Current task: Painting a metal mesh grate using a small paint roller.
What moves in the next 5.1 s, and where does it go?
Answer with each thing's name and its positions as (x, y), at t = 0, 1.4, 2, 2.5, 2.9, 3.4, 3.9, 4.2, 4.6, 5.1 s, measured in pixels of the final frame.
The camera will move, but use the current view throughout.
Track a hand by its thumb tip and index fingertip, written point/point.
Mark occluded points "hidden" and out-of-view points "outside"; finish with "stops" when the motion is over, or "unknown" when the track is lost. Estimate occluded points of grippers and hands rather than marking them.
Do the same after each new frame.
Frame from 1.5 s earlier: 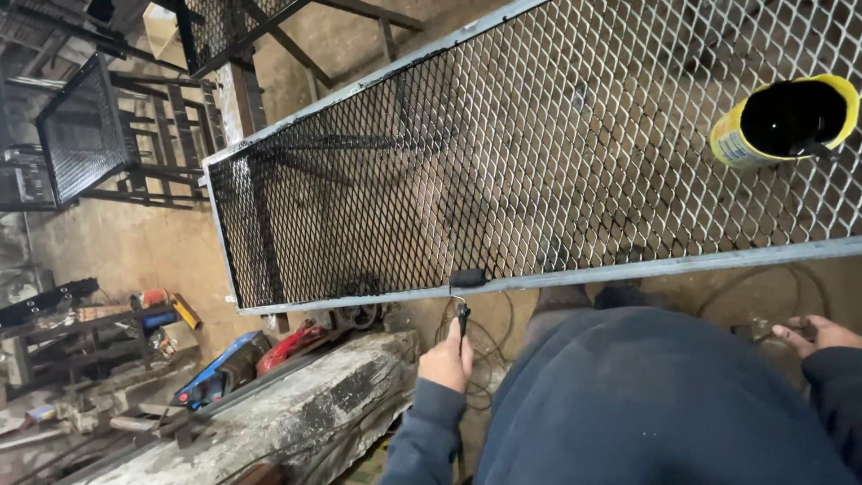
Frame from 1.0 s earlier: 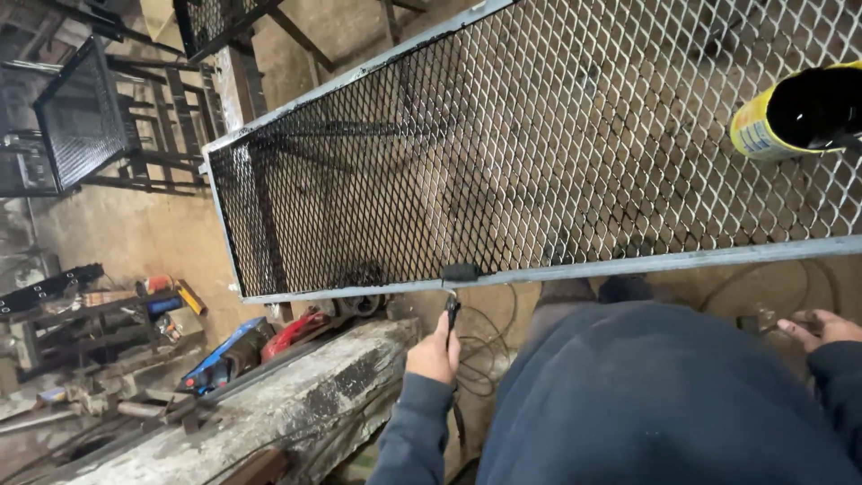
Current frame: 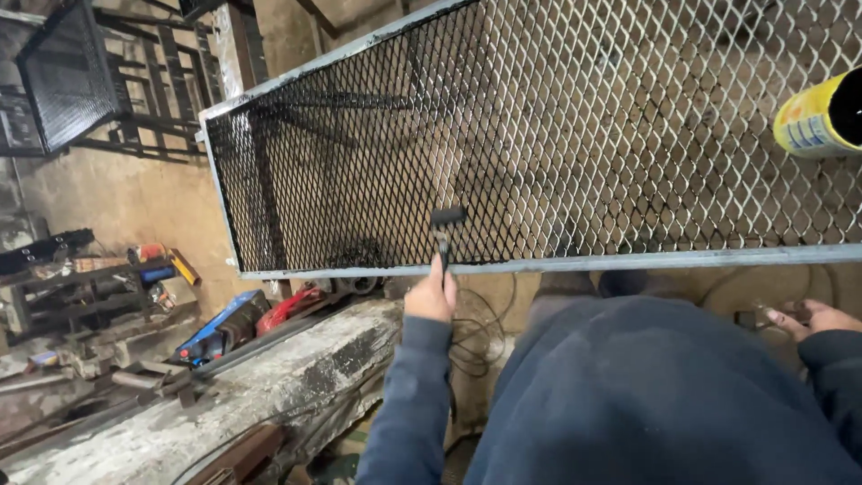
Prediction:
small black paint roller: (444, 230) (435, 138) (438, 133) (469, 210) (450, 87) (469, 154) (466, 196) (464, 110) (470, 14) (485, 10)
left hand: (449, 274)/(439, 255) (443, 184)/(429, 158) (440, 176)/(429, 155) (471, 258)/(461, 236) (459, 136)/(447, 119) (479, 194)/(466, 168) (459, 246)/(451, 221) (461, 162)/(452, 137) (479, 65)/(466, 47) (490, 50)/(479, 40)
right hand: (768, 314)/(791, 312) (766, 331)/(789, 330) (751, 330)/(782, 330) (754, 344)/(783, 343) (753, 335)/(780, 339) (758, 347)/(795, 345) (761, 347)/(785, 348) (761, 340)/(794, 344) (766, 369)/(792, 376) (780, 345)/(801, 349)

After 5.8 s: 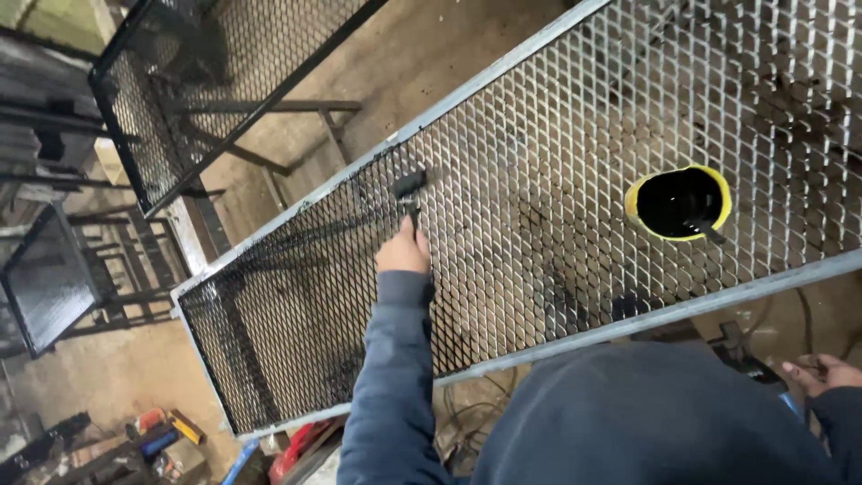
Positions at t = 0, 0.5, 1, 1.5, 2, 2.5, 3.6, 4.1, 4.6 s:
small black paint roller: (409, 197) (432, 228) (440, 253) (426, 223) (446, 271) (484, 371) (482, 398) (462, 372) (455, 349)
left hand: (420, 227)/(407, 214) (449, 263)/(434, 247) (456, 295)/(443, 277) (440, 256)/(425, 243) (464, 308)/(445, 287) (501, 424)/(484, 401) (488, 443)/(474, 417) (479, 421)/(464, 402) (467, 398)/(451, 376)
right hand: (780, 363)/(812, 358) (769, 365)/(789, 365) (773, 353)/(790, 350) (776, 346)/(800, 338) (774, 334)/(788, 329) (771, 325)/(785, 318) (767, 324)/(767, 311) (761, 330)/(753, 307) (760, 339)/(769, 319)

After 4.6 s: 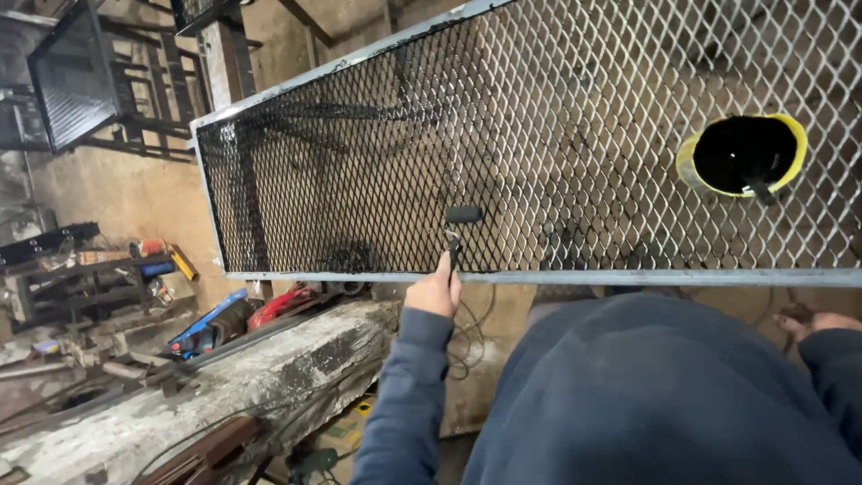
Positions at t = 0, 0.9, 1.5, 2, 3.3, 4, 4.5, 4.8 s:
small black paint roller: (458, 229) (466, 215) (473, 201) (461, 85) (447, 261) (436, 243) (464, 234) (506, 228)
left hand: (456, 275)/(448, 253) (465, 259)/(459, 234) (476, 241)/(468, 218) (468, 125)/(460, 113) (407, 296)/(420, 273) (390, 259)/(409, 243) (418, 253)/(436, 238) (457, 245)/(477, 228)
right hand: (766, 318)/(783, 303) (772, 326)/(804, 320) (778, 323)/(822, 315) (784, 327)/(813, 327) (759, 341)/(784, 338) (668, 381)/(689, 384) (662, 385)/(679, 388) (660, 384)/(676, 386)

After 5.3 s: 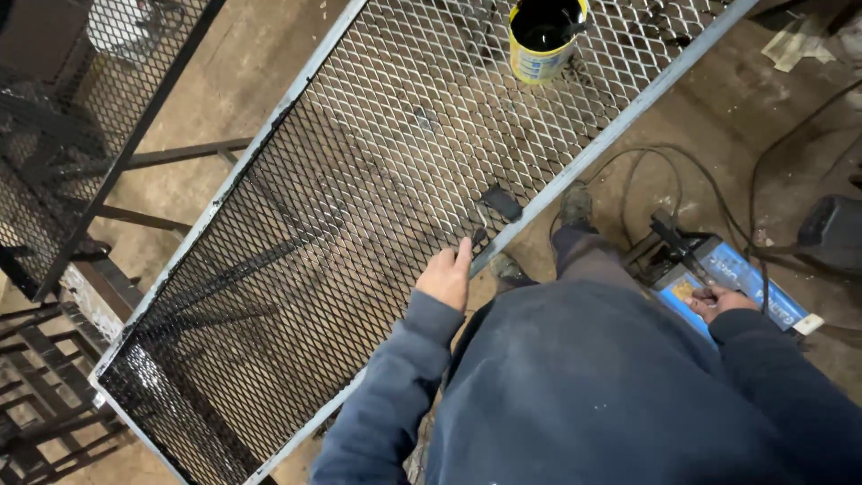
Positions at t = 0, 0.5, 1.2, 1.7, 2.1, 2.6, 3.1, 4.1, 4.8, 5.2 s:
small black paint roller: (488, 218) (487, 216) (476, 241) (466, 215) (451, 201) (444, 191) (440, 186) (470, 261) (421, 197) (355, 138)
left hand: (457, 273)/(464, 242) (451, 267)/(460, 237) (505, 289)/(479, 274) (510, 257)/(477, 243) (498, 242)/(468, 232) (480, 224)/(452, 214) (475, 219)/(446, 209) (507, 304)/(475, 287) (459, 236)/(429, 222) (390, 172)/(362, 164)
right hand: (685, 302)/(695, 295) (682, 300)/(691, 290) (716, 207)/(723, 191) (711, 195)/(712, 185) (705, 191)/(714, 166) (712, 183)/(718, 170) (703, 191)/(710, 176) (708, 196)/(723, 169) (721, 196)/(724, 182) (724, 208)/(735, 194)

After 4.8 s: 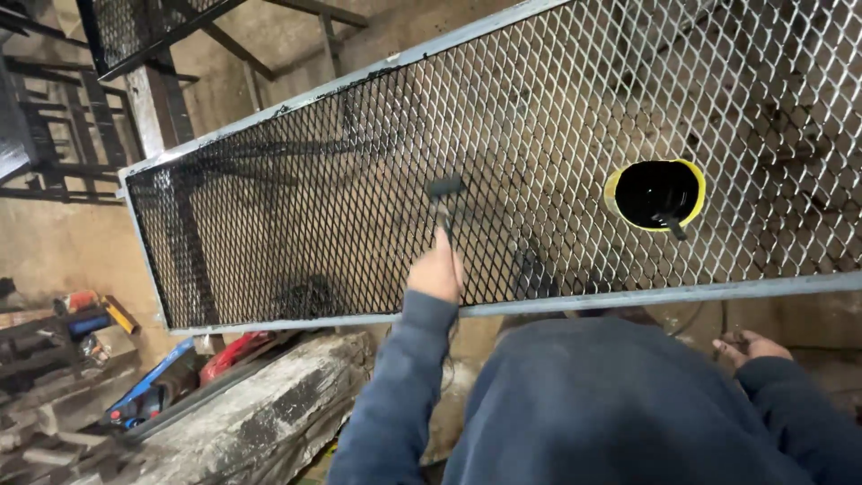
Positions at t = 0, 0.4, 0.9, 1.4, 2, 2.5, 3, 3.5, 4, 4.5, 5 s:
small black paint roller: (443, 202) (418, 115) (408, 68) (412, 94) (425, 87) (415, 103) (435, 112) (432, 144) (443, 177) (442, 150) (436, 109)
left hand: (454, 255)/(437, 227) (430, 164)/(411, 140) (421, 116)/(404, 93) (416, 145)/(402, 115) (433, 132)/(419, 111) (418, 148)/(404, 117) (447, 148)/(431, 125) (440, 186)/(426, 161) (452, 223)/(438, 197) (452, 201)/(436, 177) (447, 151)/(430, 138)
right hand: (715, 345)/(729, 334) (710, 356)/(730, 349) (705, 344)/(720, 344) (694, 352)/(712, 349) (694, 352)/(718, 348) (698, 349)/(711, 348) (694, 348)/(715, 344) (697, 353)/(717, 352) (701, 343)/(733, 337) (699, 341)/(726, 336) (702, 351)/(722, 347)

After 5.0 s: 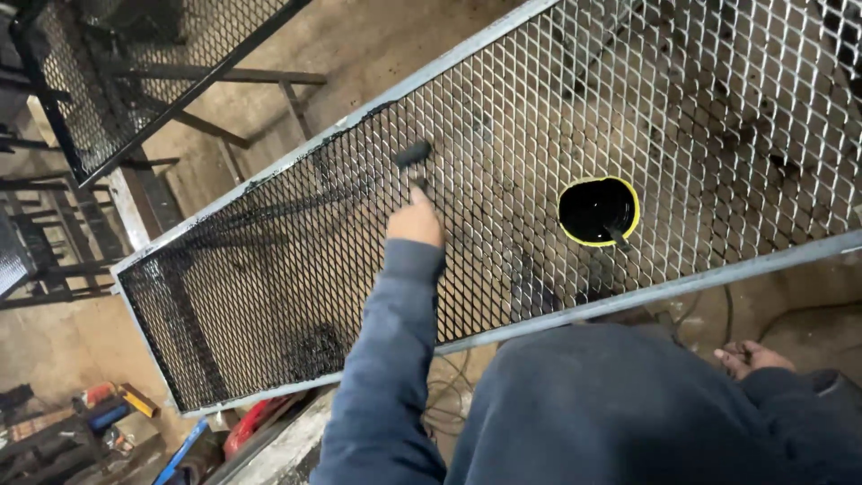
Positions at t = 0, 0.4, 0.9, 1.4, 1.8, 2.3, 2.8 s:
small black paint roller: (414, 168) (423, 175) (417, 148) (461, 329) (387, 187) (367, 294) (390, 301)
dark-handled paintbrush: (618, 238) (618, 238) (618, 238) (618, 238) (618, 238) (618, 238) (534, 299)
left hand: (432, 208)/(413, 196) (439, 223)/(417, 198) (430, 204)/(411, 178) (476, 390)/(456, 358) (414, 236)/(394, 220) (380, 344)/(362, 323) (372, 360)/(355, 341)
right hand: (716, 352)/(735, 344) (719, 348)/(737, 341) (725, 345)/(741, 333) (724, 335)/(744, 319) (744, 336)/(768, 318) (684, 255)/(708, 236) (535, 297)/(533, 280)

